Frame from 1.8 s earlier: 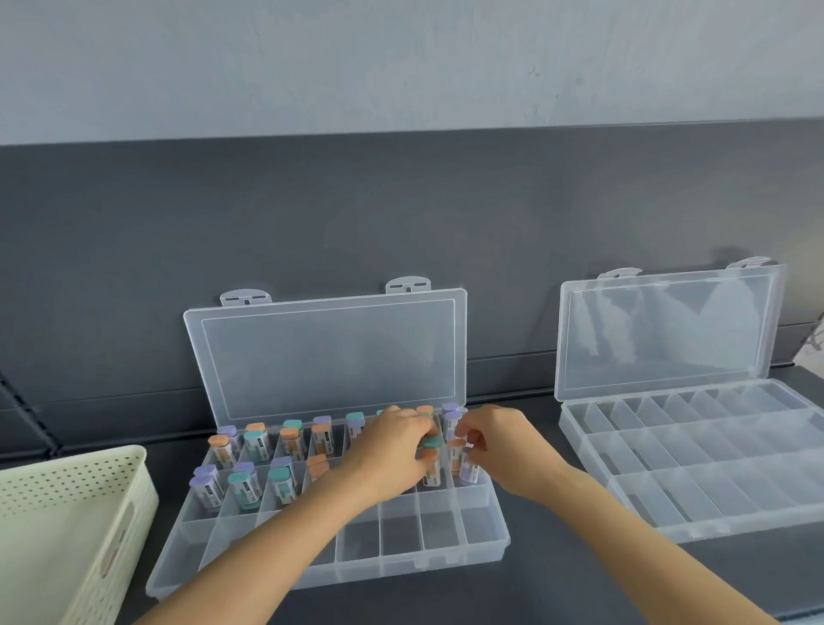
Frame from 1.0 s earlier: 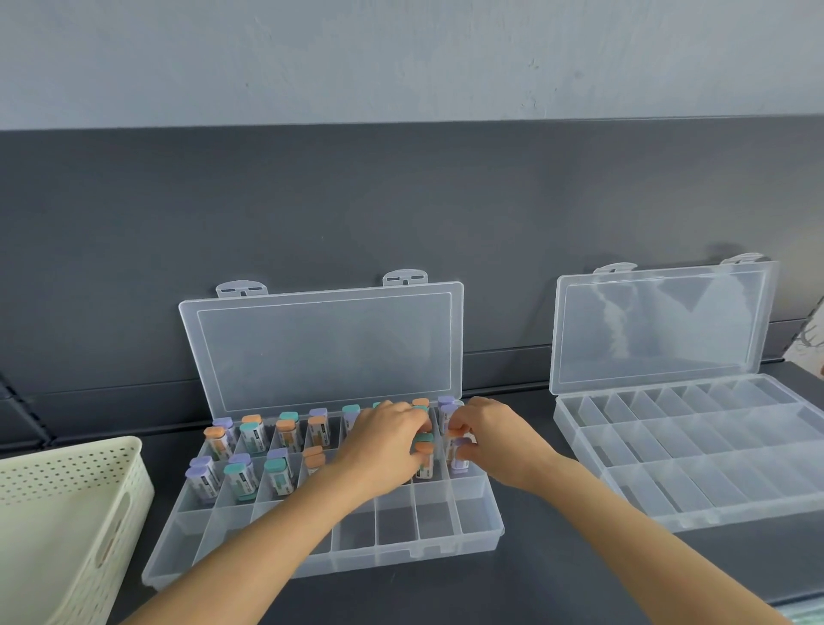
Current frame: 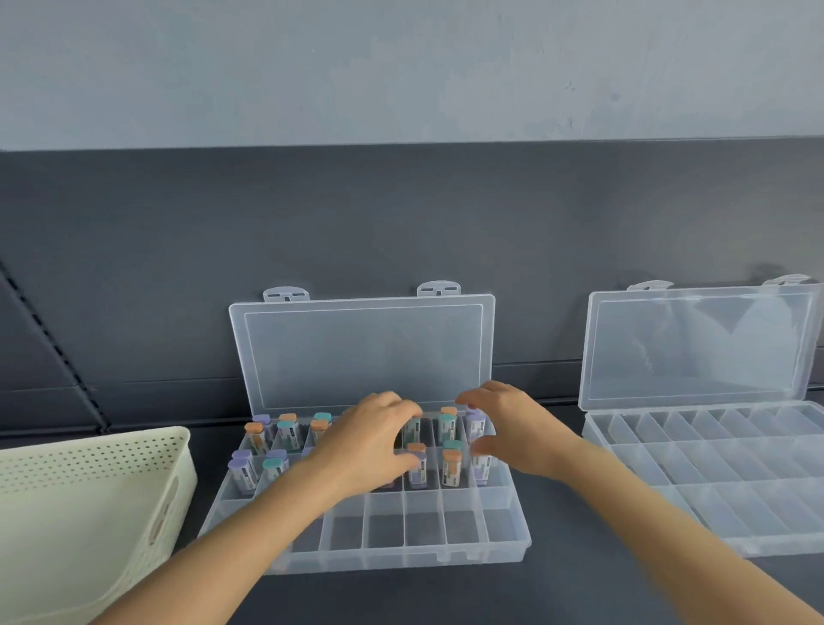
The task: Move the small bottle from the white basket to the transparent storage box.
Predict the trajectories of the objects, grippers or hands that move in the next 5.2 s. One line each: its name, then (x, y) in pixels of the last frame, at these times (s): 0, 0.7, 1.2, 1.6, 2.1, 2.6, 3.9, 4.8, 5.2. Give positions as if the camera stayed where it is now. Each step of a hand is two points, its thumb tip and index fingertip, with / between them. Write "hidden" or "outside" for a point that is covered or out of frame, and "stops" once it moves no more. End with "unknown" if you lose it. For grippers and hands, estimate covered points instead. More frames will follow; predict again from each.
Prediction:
small orange- and teal-capped tubes: hidden (157, 542) (157, 542) (122, 548) (69, 570) (60, 562) (8, 555) (24, 523) (20, 515)
small teal- and orange-capped tubes: hidden (139, 580) (139, 580) (139, 580) (139, 580) (139, 580) (120, 584) (70, 555) (91, 490)
white perforated basket: (71, 522) (71, 522) (108, 544) (88, 553) (78, 554) (55, 554) outside stops
left hand: (429, 446)/(427, 401) (171, 484)/(195, 416) (90, 557)/(144, 493) (106, 547)/(134, 532) (43, 590)/(68, 561) (36, 557)/(29, 564) (16, 557)/(29, 550) (32, 523)/(52, 513) (31, 517)/(26, 499)
right hand: (464, 443)/(452, 396) (230, 465)/(235, 415) (121, 476)/(132, 446) (150, 462)/(159, 453) (112, 497)/(108, 477) (113, 504)/(111, 482) (103, 586)/(121, 573) (68, 558)/(86, 536) (94, 484)/(92, 478)

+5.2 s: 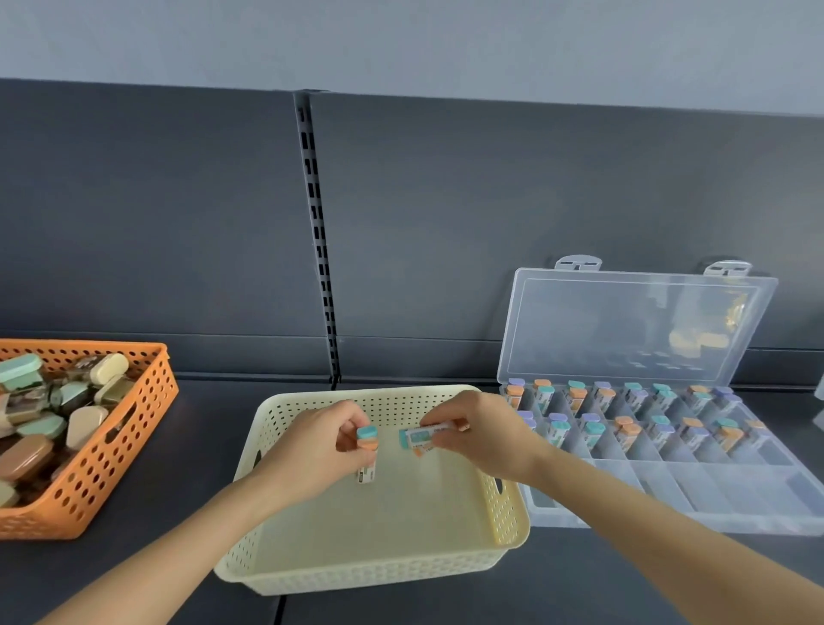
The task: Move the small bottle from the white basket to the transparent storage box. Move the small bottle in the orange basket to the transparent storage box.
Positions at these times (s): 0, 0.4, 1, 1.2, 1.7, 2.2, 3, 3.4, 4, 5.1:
small orange- and teal-capped tubes: (367, 454) (480, 420) (554, 454) (562, 461) (544, 476) (541, 477) stops
small teal- and orange-capped tubes: (426, 437) (537, 403) (604, 468) (601, 471) (589, 482) (580, 482) (574, 473) stops
white perforated basket: (376, 492) (376, 492) (376, 492) (376, 492) (376, 492) (376, 492) (376, 492) (376, 492) (359, 462) (375, 442)
left hand: (373, 456)/(370, 439) (487, 419)/(491, 401) (565, 445)/(564, 439) (575, 448)/(576, 441) (551, 455)/(550, 444) (549, 461)/(542, 448) (544, 445)/(541, 415) (419, 436)/(418, 404) (241, 418)/(272, 384) (134, 438)/(101, 389)
right hand: (430, 431)/(415, 425) (541, 408)/(541, 390) (609, 462)/(592, 436) (599, 462)/(580, 434) (581, 464)/(560, 421) (570, 473)/(562, 450) (571, 474)/(546, 434) (511, 438)/(495, 399) (473, 430)/(449, 402) (264, 416)/(262, 373)

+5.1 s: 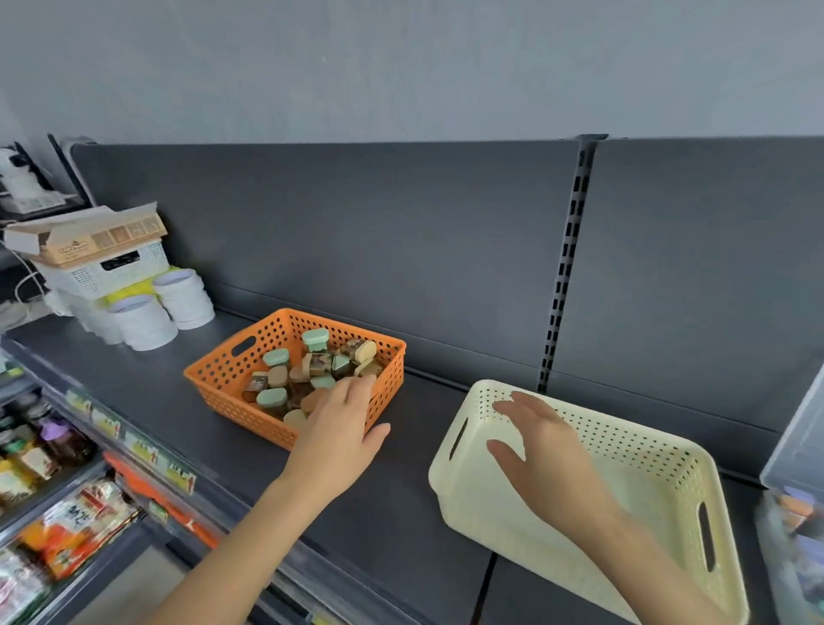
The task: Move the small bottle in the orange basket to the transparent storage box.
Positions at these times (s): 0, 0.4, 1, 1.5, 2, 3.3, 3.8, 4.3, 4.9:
orange perforated basket: (299, 378) (299, 378) (315, 394) (311, 387) (354, 388) (374, 415) (349, 390) (357, 395) (431, 417)
left hand: (389, 414)/(374, 369) (295, 359)/(288, 316) (242, 347)/(247, 325) (228, 333)/(243, 324) (274, 317)/(275, 316) (290, 338)/(278, 330) (263, 326)/(269, 325) (271, 335)/(279, 330) (336, 328)/(345, 319)
right hand: (491, 432)/(491, 391) (358, 386)/(372, 351) (342, 386)/(347, 375) (346, 387)/(335, 376) (404, 407)/(383, 394) (455, 449)/(438, 436) (402, 395)/(390, 396) (414, 395)/(401, 395) (539, 473)/(521, 448)

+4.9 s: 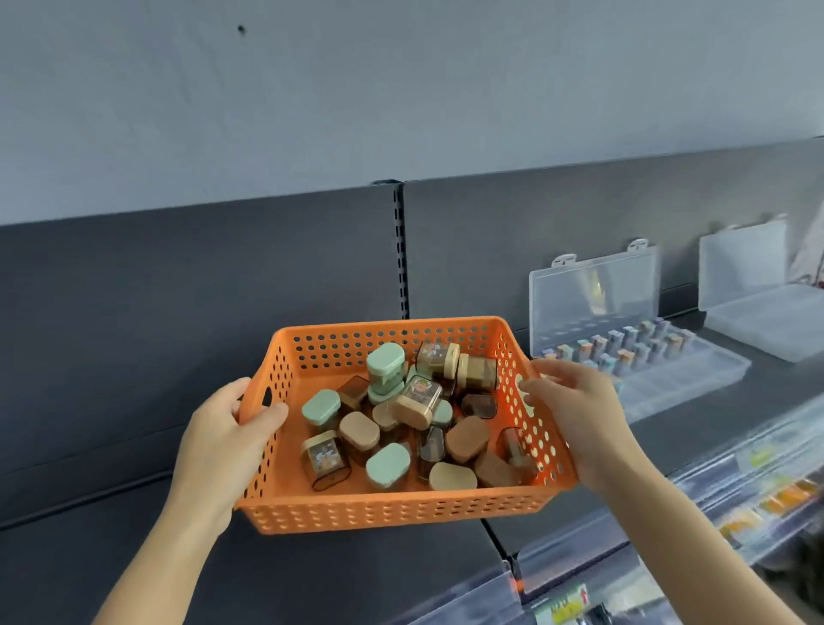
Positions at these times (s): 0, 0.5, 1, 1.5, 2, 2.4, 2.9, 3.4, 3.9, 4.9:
orange perforated basket: (402, 425) (652, 415) (799, 402) (791, 338) (740, 321) (734, 323) (798, 307) outside outside outside
left hand: (282, 398)/(285, 386) (575, 379)/(583, 377) (735, 345)/(733, 336) (744, 294)/(754, 284) (731, 292)/(738, 286) (728, 294)/(727, 288) (802, 272)/(811, 269) outside outside outside
right hand: (528, 380)/(515, 372) outside/(814, 368) outside outside (822, 276)/(820, 273) (809, 272)/(812, 272) outside outside outside outside

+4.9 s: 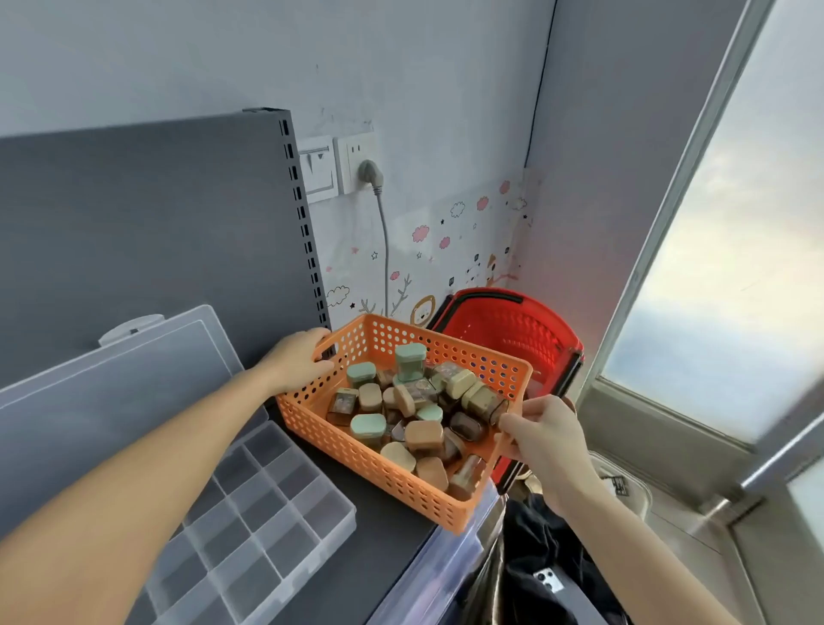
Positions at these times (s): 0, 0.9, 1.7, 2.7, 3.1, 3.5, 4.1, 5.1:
orange perforated basket: (409, 415) (381, 425) (386, 414) stops
small bottle with brown lid: (424, 437) (424, 437) (368, 445) outside outside outside outside outside
small bottle with beige lid: hidden hidden hidden (133, 519) outside outside outside outside
left hand: (334, 361)/(337, 346) (342, 427)/(345, 398) (382, 437)/(366, 425) outside outside outside outside outside
right hand: (507, 422)/(505, 421) (449, 429)/(478, 459) (384, 411)/(355, 374) (80, 532)/(108, 499) outside outside outside outside

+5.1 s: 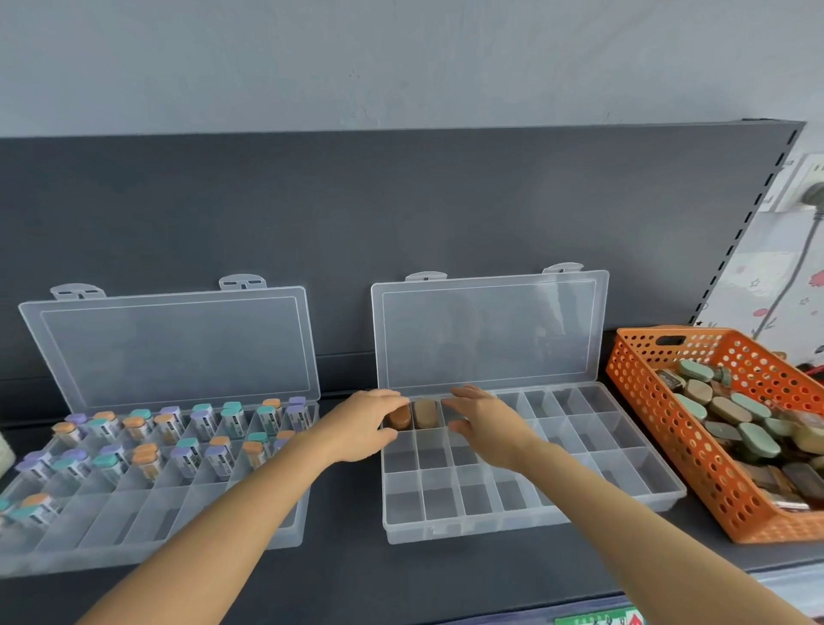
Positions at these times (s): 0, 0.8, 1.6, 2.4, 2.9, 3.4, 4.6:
small bottle with green lid: hidden hidden (774, 439) (769, 409) (574, 368) (454, 398) hidden
small bottle with olive lid: hidden hidden hidden outside (676, 356) (524, 381) (496, 404)
left hand: (397, 427)/(413, 400) (540, 413)/(537, 363) (784, 442)/(769, 406) (786, 419)/(773, 386) (580, 382)/(576, 353) (455, 408)/(466, 381) (510, 408)/(507, 368)
right hand: (449, 414)/(441, 396) (564, 402)/(555, 370) (814, 434)/(779, 397) (817, 392)/(809, 362) (650, 366)/(648, 338) (515, 386)/(515, 374) (535, 398)/(531, 352)

